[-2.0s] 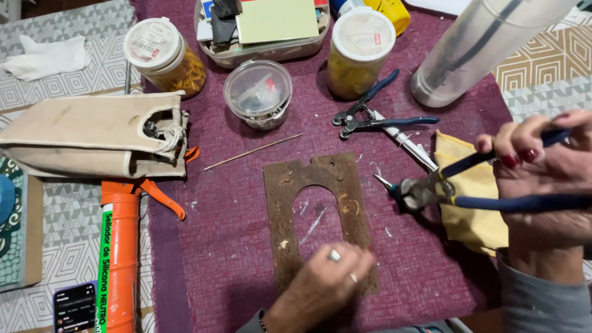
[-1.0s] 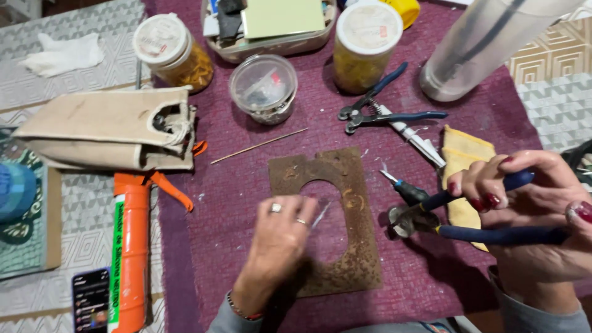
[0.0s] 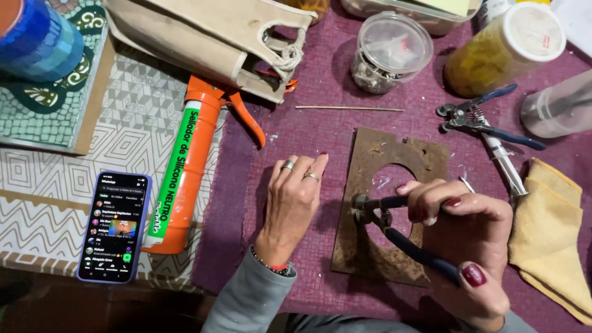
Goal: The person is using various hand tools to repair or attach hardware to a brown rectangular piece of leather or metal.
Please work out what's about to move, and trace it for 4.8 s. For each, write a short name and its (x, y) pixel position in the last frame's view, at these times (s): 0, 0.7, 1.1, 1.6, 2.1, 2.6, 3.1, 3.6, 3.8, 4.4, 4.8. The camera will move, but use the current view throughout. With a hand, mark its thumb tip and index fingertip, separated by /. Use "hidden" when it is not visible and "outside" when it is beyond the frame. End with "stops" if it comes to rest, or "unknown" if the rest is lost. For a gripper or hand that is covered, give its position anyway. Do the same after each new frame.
tile nippers with blue and yellow handles: (400, 222) (386, 221) (383, 222) (377, 227) (378, 225) (378, 229) (379, 226) (472, 235) (522, 228) (557, 221) (540, 231)
left hand: (317, 174)/(325, 155) (315, 180)/(326, 158) (330, 184)/(333, 175) (327, 184)/(332, 172) (335, 187)/(343, 163) (339, 190)/(346, 167) (339, 191)/(347, 166) (339, 185)/(349, 156) (347, 185)/(353, 157) (441, 271)/(452, 237) (437, 268)/(471, 224)
right hand: (463, 273)/(454, 212) (427, 268)/(452, 201) (438, 232)/(459, 210) (423, 229)/(442, 224) (440, 238)/(433, 229) (432, 242)/(431, 236) (416, 252)/(417, 255) (527, 275)/(512, 223) (505, 242)/(507, 184) (555, 157)/(588, 152) (541, 178)/(591, 153)

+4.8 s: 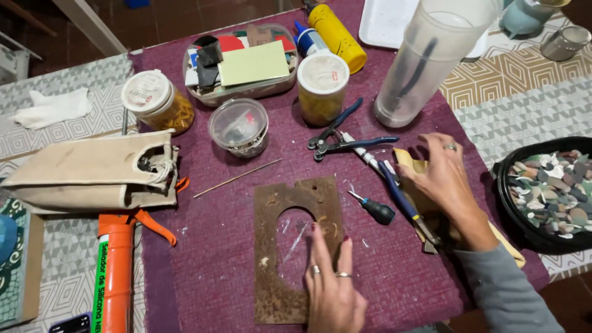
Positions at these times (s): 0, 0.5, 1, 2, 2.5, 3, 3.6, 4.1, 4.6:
brown rectangular plate with oval cutout: (297, 250) (283, 259) (277, 279) (286, 289) (296, 290) stops
small metal scraper blade: hidden hidden hidden (293, 249) (283, 249) (280, 252) stops
left hand: (346, 287)/(347, 240) (282, 327)/(274, 272) outside/(271, 298) (282, 313)/(286, 301) (244, 249)/(242, 235) (250, 248)/(248, 237) stops
right hand: (401, 171)/(423, 137) (393, 180)/(390, 170) (402, 161)/(402, 160) (311, 261)/(296, 244) (297, 263)/(291, 250) (294, 259)/(287, 250) (303, 268)/(294, 252) (301, 268)/(292, 253) (296, 271)/(288, 255)

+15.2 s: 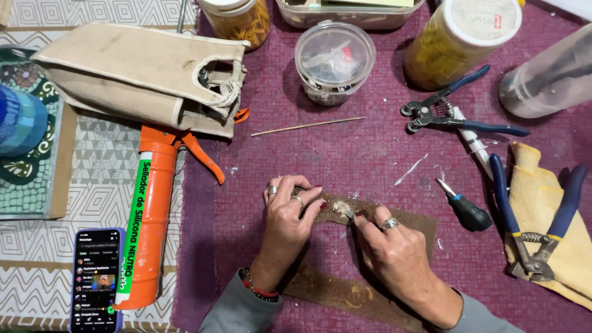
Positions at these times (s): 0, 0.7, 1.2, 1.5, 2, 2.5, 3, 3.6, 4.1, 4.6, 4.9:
small metal scraper blade: (350, 214) (351, 214) (346, 215) (347, 211) (351, 211) (347, 209) (339, 206) (340, 206) (347, 208) (349, 209) (347, 214)
right hand: (363, 232)/(362, 217) (366, 232)/(363, 217) (362, 227)/(360, 214) (361, 228)/(356, 212) (365, 226)/(363, 213) (369, 207)/(365, 209) (360, 204)/(364, 211) (363, 204)/(371, 213) (366, 209)/(364, 214) (362, 213)/(362, 216) (365, 230)/(359, 216)

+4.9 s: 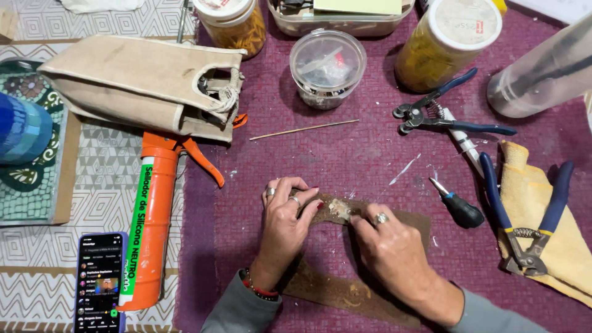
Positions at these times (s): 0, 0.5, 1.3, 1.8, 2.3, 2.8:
right hand: (362, 231)/(356, 218) (357, 229)/(356, 218) (360, 231)/(355, 217) (357, 231)/(354, 216) (358, 230)/(355, 218) (361, 213)/(356, 213)

